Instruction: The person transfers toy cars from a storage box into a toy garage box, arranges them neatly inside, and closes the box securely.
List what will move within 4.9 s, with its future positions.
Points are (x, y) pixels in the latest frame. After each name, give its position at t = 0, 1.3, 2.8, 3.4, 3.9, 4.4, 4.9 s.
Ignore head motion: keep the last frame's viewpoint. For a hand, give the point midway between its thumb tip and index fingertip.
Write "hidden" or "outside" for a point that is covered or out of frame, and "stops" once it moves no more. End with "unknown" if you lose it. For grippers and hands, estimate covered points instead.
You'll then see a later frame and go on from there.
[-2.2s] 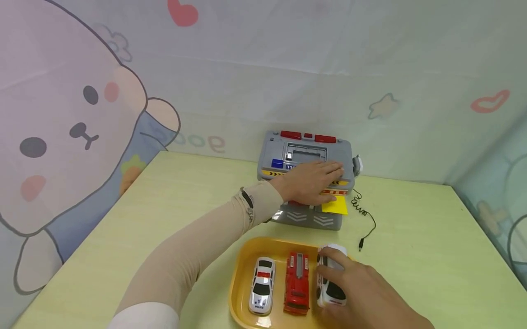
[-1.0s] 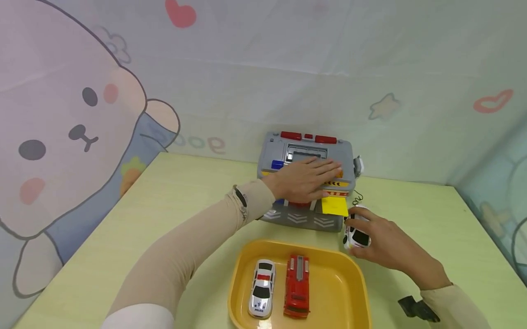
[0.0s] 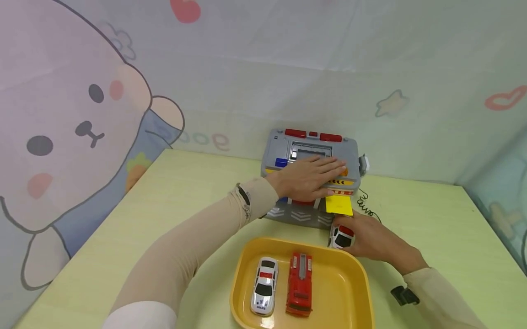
white toy ambulance: (342, 234) (332, 223) hidden hidden hidden hidden hidden
right hand: (328, 235) (320, 221) (327, 205) (331, 209) (336, 213) (339, 216) (332, 221)

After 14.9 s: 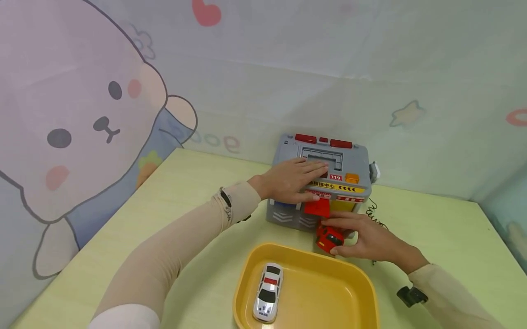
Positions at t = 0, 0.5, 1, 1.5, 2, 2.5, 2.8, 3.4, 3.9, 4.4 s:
red toy fire truck: (330, 237) (322, 234) (318, 230) (315, 224) (313, 223) hidden hidden hidden hidden hidden
right hand: (321, 233) (314, 232) (309, 232) (306, 224) (306, 218) (309, 213) (310, 213) (322, 218) (311, 219) (313, 220)

